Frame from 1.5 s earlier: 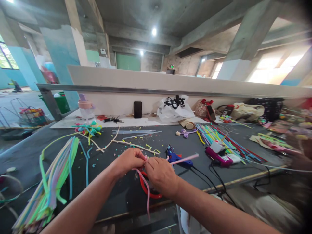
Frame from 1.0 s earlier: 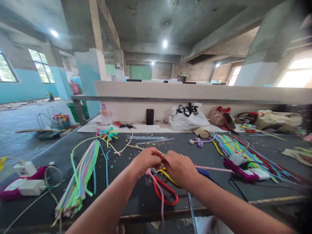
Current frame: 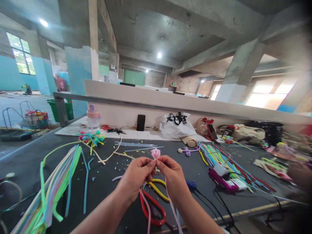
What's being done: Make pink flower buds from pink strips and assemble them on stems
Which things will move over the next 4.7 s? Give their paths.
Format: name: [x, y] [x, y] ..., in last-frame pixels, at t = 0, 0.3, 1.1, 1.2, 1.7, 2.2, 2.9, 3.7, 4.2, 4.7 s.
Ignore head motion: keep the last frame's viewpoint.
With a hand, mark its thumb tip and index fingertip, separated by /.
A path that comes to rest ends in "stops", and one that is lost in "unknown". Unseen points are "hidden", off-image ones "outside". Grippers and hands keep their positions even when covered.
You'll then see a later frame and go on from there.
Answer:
pink pipe-cleaner flower bud with long tails: [156, 157] [155, 156] [171, 163] [171, 164] [170, 157] [166, 148] [167, 169] [160, 149] [156, 169] [160, 177]
left hand: [159, 161]/[156, 168] [156, 159]/[151, 167] [167, 166]/[169, 171] [169, 164]/[170, 168] [164, 168]/[162, 164] [160, 157]/[164, 155] [163, 171]/[163, 179] [153, 155]/[158, 153] [150, 171]/[160, 166] [154, 177]/[158, 182]
right hand: [156, 161]/[156, 163] [156, 165]/[154, 164] [176, 169]/[171, 167] [176, 168]/[172, 167] [174, 158]/[172, 159] [166, 151]/[169, 153] [171, 170]/[170, 175] [157, 153]/[159, 156] [158, 168]/[157, 176] [161, 176]/[160, 180]

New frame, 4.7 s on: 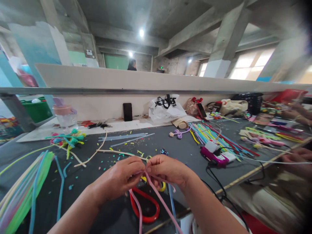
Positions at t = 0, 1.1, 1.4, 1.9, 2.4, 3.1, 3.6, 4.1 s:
pink pipe-cleaner flower bud with long tails: [146, 172] [143, 168] [143, 165] [143, 167] [143, 167] [140, 167] [143, 165] [141, 181]
left hand: [139, 173]/[145, 178] [142, 171]/[145, 164] [141, 169]/[144, 162] [140, 171]/[147, 158] [140, 172]/[147, 157] [138, 164]/[141, 159] [138, 168]/[142, 156] [140, 174]/[141, 174]
right hand: [147, 171]/[147, 175] [147, 171]/[148, 174] [148, 170]/[147, 172] [144, 166]/[147, 176] [143, 168]/[146, 177] [141, 168]/[137, 174] [144, 166]/[142, 169] [142, 179]/[141, 182]

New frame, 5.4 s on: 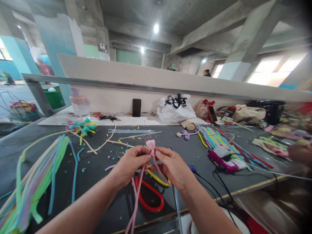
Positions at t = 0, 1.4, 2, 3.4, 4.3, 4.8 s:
pink pipe-cleaner flower bud with long tails: [152, 149] [156, 168] [159, 163] [153, 160] [151, 153] [153, 151]
left hand: [153, 156]/[151, 156] [158, 167]/[155, 172] [156, 161]/[155, 162] [152, 155]/[148, 162] [157, 161]/[153, 162] [153, 158]/[152, 161]
right hand: [155, 152]/[152, 151] [160, 167]/[157, 166] [160, 162]/[157, 161] [162, 157]/[153, 152] [156, 157]/[154, 159] [153, 159]/[156, 159]

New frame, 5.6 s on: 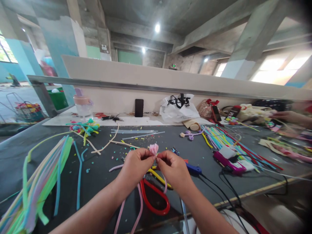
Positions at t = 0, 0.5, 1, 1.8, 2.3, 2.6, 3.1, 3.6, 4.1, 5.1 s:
pink pipe-cleaner flower bud with long tails: [155, 153] [157, 153] [159, 152] [157, 154] [157, 161] [161, 161] [157, 157] [155, 156] [160, 162] [160, 161]
left hand: [156, 157]/[156, 160] [155, 161]/[158, 167] [157, 158]/[157, 165] [158, 159]/[152, 163] [158, 161]/[154, 164] [160, 160]/[157, 160] [157, 159]/[156, 164] [157, 155]/[154, 158] [159, 163]/[159, 167] [159, 156]/[157, 161]
right hand: [157, 158]/[156, 160] [161, 157]/[159, 162] [158, 156]/[158, 159] [165, 151]/[162, 146] [160, 165]/[160, 165] [160, 161]/[161, 162] [159, 160]/[158, 163] [158, 157]/[155, 157] [163, 165]/[163, 168] [161, 155]/[159, 161]

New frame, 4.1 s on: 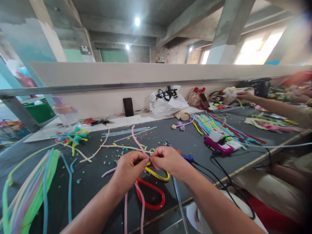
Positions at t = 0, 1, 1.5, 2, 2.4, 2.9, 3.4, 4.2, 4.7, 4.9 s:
pink pipe-cleaner flower bud with long tails: [149, 158] [148, 157] [150, 163] [143, 156] [143, 154] [152, 166] [145, 159] [149, 162] [149, 161] [147, 156]
left hand: [148, 159]/[148, 163] [146, 152]/[145, 157] [147, 157]/[148, 160] [146, 156]/[141, 164] [146, 154]/[144, 160] [151, 162]/[148, 162] [147, 158]/[145, 163] [147, 157]/[148, 160] stops
right hand: [152, 161]/[153, 164] [147, 151]/[146, 157] [147, 159]/[151, 162] [148, 159]/[145, 163] [146, 156]/[146, 160] [149, 164]/[151, 166] [149, 161]/[148, 165] [146, 160]/[148, 163] [146, 160]/[153, 165] [147, 158]/[150, 161]

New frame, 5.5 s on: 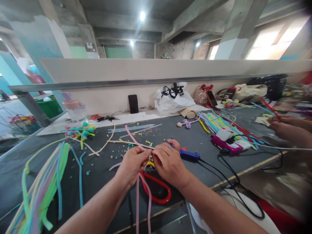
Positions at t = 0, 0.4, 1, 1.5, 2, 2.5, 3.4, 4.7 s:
pink pipe-cleaner flower bud with long tails: [150, 152] [157, 159] [152, 153] [155, 156] [158, 158] [150, 153] [158, 158] [144, 152]
left hand: [154, 149]/[150, 155] [155, 153]/[155, 155] [155, 153]/[153, 159] [154, 152]/[151, 155] [156, 154]/[153, 156] [154, 153]/[152, 157] [157, 154]/[157, 157] [147, 149]/[145, 157]
right hand: [155, 154]/[153, 157] [155, 154]/[159, 162] [156, 155]/[156, 159] [154, 152]/[156, 159] [154, 156]/[157, 159] [155, 155]/[154, 159] [155, 156]/[156, 158] [150, 152]/[149, 157]

